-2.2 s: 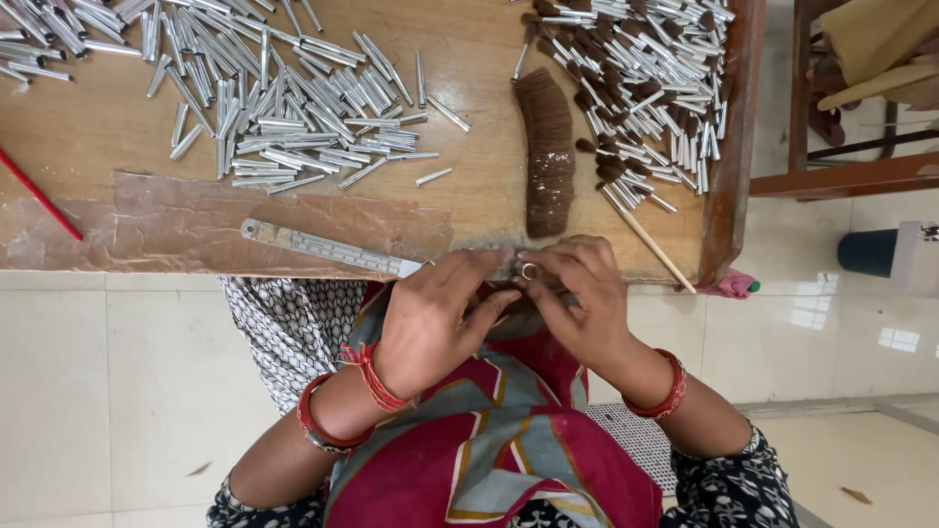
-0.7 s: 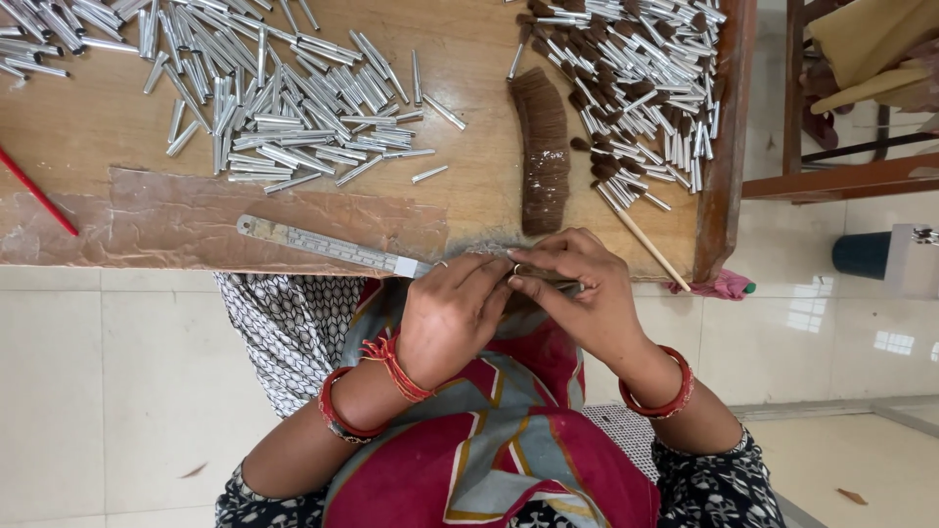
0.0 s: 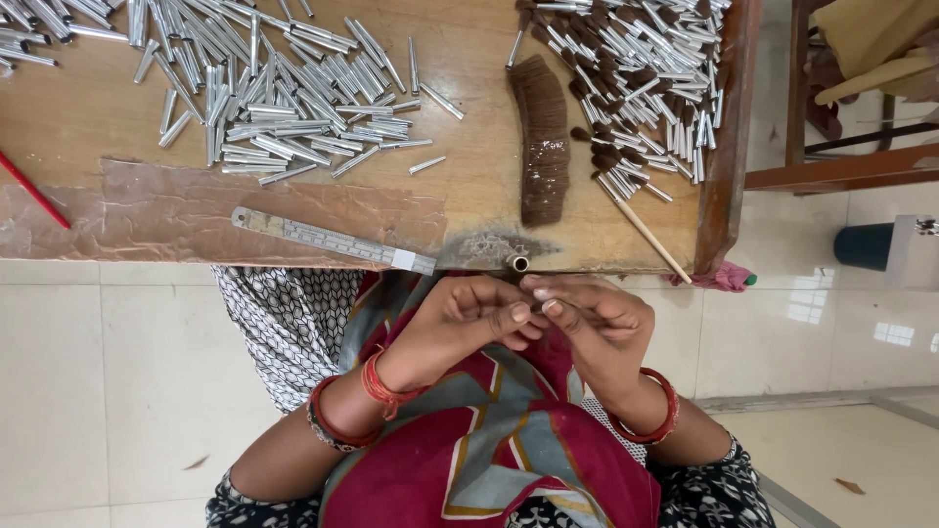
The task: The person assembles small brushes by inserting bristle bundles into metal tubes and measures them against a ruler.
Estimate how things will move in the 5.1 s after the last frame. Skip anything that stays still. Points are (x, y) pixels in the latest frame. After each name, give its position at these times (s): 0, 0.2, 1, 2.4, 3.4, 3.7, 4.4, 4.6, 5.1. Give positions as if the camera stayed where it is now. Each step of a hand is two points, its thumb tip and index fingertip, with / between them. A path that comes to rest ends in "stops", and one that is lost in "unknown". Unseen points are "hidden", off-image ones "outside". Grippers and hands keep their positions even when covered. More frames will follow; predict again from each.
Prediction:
small brown bristle tuft: (536, 307) (533, 315) (518, 319) (532, 324) (529, 315) (526, 313) hidden hidden hidden
left hand: (518, 311)/(535, 310) (521, 317)/(534, 319) (517, 328)/(514, 328) (501, 304)/(499, 295) (501, 302)/(500, 296) (500, 304)/(499, 296) (505, 308)/(505, 300) (504, 309)/(500, 298) (508, 310)/(506, 291)
right hand: (552, 305)/(549, 298) (549, 316)/(543, 306) (532, 338)/(528, 305) (548, 331)/(549, 323) (540, 320)/(537, 295) (532, 327)/(530, 296) (543, 329)/(541, 304) (540, 331)/(552, 296) (527, 319)/(533, 297)

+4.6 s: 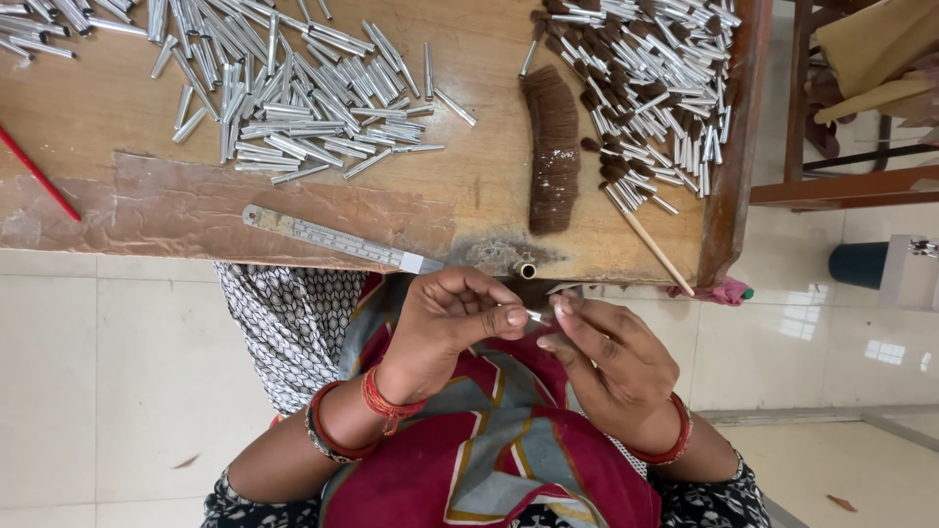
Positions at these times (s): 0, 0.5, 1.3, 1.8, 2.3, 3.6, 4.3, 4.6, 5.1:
wooden-handled pushing tool: (648, 241) (648, 241) (589, 314) (576, 315) (632, 256) (634, 240) stops
silver metal tube: (525, 314) (517, 307) (494, 261) (510, 275) (503, 267) (540, 299) (493, 307) (462, 294) (454, 288)
small brown bristle tuft: hidden hidden hidden hidden hidden (533, 302) (480, 300) (449, 288) (441, 282)
left hand: (511, 314)/(507, 302) (515, 315)/(513, 296) (490, 264)/(491, 250) (503, 279)/(498, 267) (499, 281)/(500, 261) (530, 320)/(532, 304) (431, 316)/(433, 291) (378, 296)/(396, 261) (381, 297)/(398, 262)
right hand: (547, 337)/(561, 303) (534, 325)/(541, 303) (582, 313)/(581, 293) (566, 321)/(564, 298) (629, 258)/(629, 236) (551, 299)/(555, 293) (504, 316)/(501, 298) (479, 308)/(462, 288) (472, 306)/(455, 286)

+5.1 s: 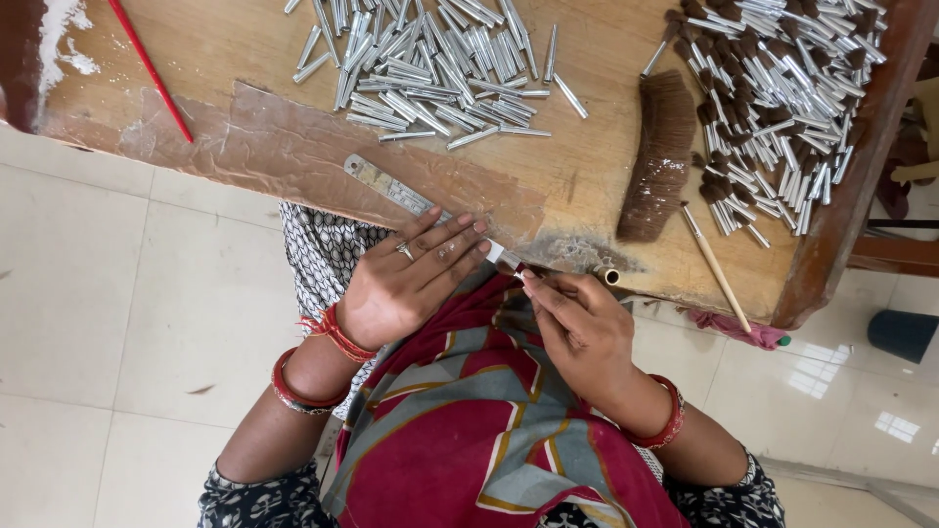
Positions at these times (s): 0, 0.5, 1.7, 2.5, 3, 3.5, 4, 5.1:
small brass cup: (610, 276) (610, 276) (610, 276) (610, 276) (653, 275) (739, 267) stops
long stack of brown bristles: (663, 157) (663, 157) (670, 154) (692, 168) (692, 168) (692, 168) (691, 169) (672, 180)
silver metal tube: (524, 277) (666, 261) hidden hidden hidden hidden hidden hidden
small brown bristle tuft: (512, 268) (656, 246) hidden hidden hidden hidden hidden hidden
left hand: (456, 271)/(482, 240) (520, 260)/(525, 228) (623, 233)/(639, 202) (585, 227)/(596, 201) (590, 227)/(604, 207) (630, 266)/(627, 178) (665, 232)/(689, 118) (626, 252)/(703, 137)
right hand: (537, 298)/(528, 275) (663, 277)/(674, 250) (647, 238)/(655, 218) (634, 278)/(650, 232) (646, 293)/(661, 267) (719, 322)/(733, 222) (649, 317)/(658, 277) (637, 286)/(639, 279)

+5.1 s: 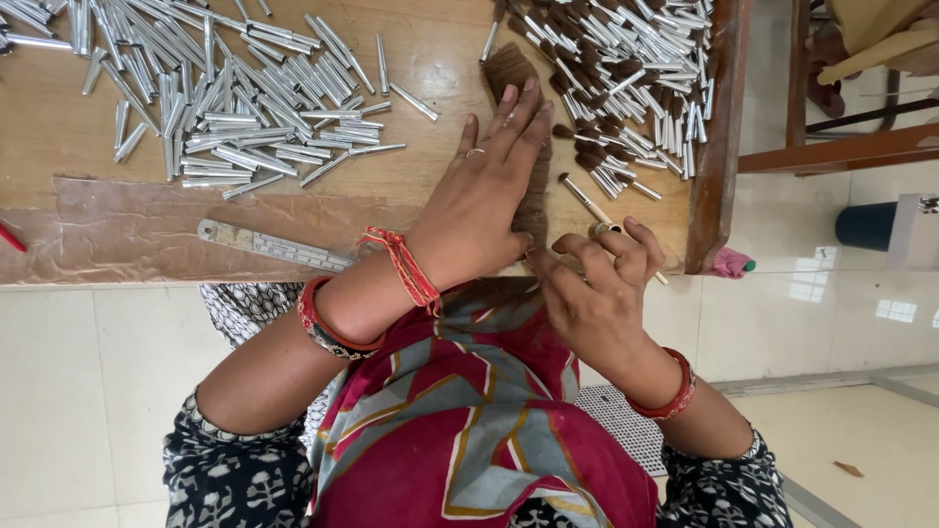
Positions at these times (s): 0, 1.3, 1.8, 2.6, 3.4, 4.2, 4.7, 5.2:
small brass cup: (610, 230) (610, 230) (610, 230) (613, 228) (523, 293) (509, 302) (504, 270) (509, 273)
long stack of brown bristles: (536, 154) (525, 136) stops
small brown bristle tuft: (533, 258) (524, 286) (544, 296) (624, 278) (520, 287) (497, 299) (495, 272) (503, 275)
left hand: (522, 234)/(547, 104) (514, 300)/(514, 278) (541, 310)/(536, 308) (593, 239)/(599, 216) (494, 303)/(512, 278) (491, 312)/(493, 255) (480, 297)/(468, 261) (498, 297)/(483, 262)
right hand: (542, 264)/(539, 258) (542, 295)/(541, 286) (544, 325)/(555, 292) (626, 280)/(634, 274) (540, 300)/(536, 276) (518, 320)/(529, 272) (505, 278)/(502, 253) (512, 282)/(503, 253)

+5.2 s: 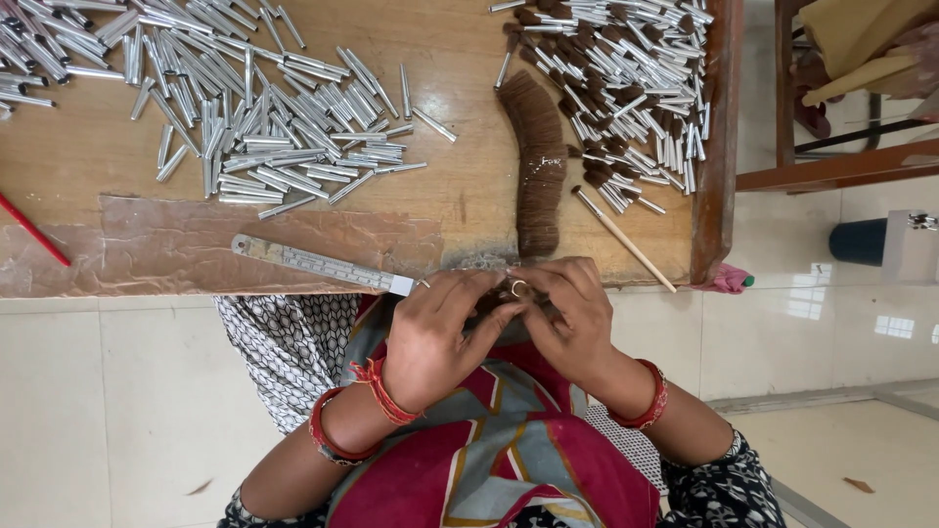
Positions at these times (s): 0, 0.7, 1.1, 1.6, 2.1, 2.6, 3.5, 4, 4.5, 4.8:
small brown bristle tuft: (514, 289) (509, 277) (502, 275) (522, 323) (518, 321) (506, 340) (534, 322) (529, 324) (532, 328) (530, 331)
left hand: (510, 309)/(497, 276) (496, 295)/(493, 274) (498, 298)/(492, 276) (505, 328)/(520, 324) (489, 329)/(494, 328) (504, 345)/(505, 344) (321, 180)/(327, 171) (499, 312)/(498, 289) (502, 311)/(503, 307) (502, 313)/(503, 311)
right hand: (521, 296)/(513, 268) (516, 301)/(513, 259) (512, 284)/(508, 271) (540, 325)/(534, 315) (553, 321)/(544, 312) (522, 351)/(513, 328) (550, 325)/(543, 310) (548, 328)/(547, 320) (538, 332)/(544, 321) (534, 330)/(537, 318)

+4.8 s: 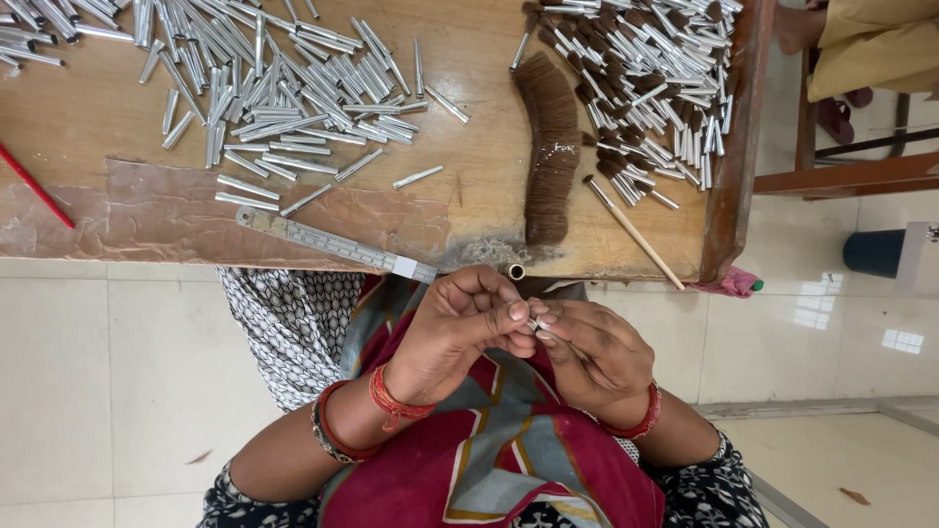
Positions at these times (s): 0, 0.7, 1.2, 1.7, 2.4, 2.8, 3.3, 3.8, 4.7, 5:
wooden-handled pushing tool: (635, 235) (635, 235) (635, 235) (635, 235) (635, 235) (639, 237) (578, 308) (576, 313) (640, 241) (640, 241)
silver metal tube: (528, 320) (526, 311) (516, 306) (530, 315) (520, 308) (496, 275) (497, 259) (514, 275) (538, 295) (537, 297)
left hand: (512, 307)/(513, 304) (507, 303)/(507, 295) (507, 307)/(503, 290) (513, 311)/(512, 300) (515, 314)/(515, 293) (496, 281)/(499, 269) (494, 265)/(496, 248) (506, 279)/(506, 267) (527, 308)/(530, 291) (528, 316)/(527, 298)
right hand: (544, 326)/(548, 314) (544, 326)/(542, 298) (546, 339)/(555, 292) (552, 331)/(549, 305) (535, 325)/(546, 299) (632, 238)/(637, 219) (577, 310)/(576, 295) (575, 318)/(574, 301) (546, 307)/(546, 284) (546, 302)/(547, 291)

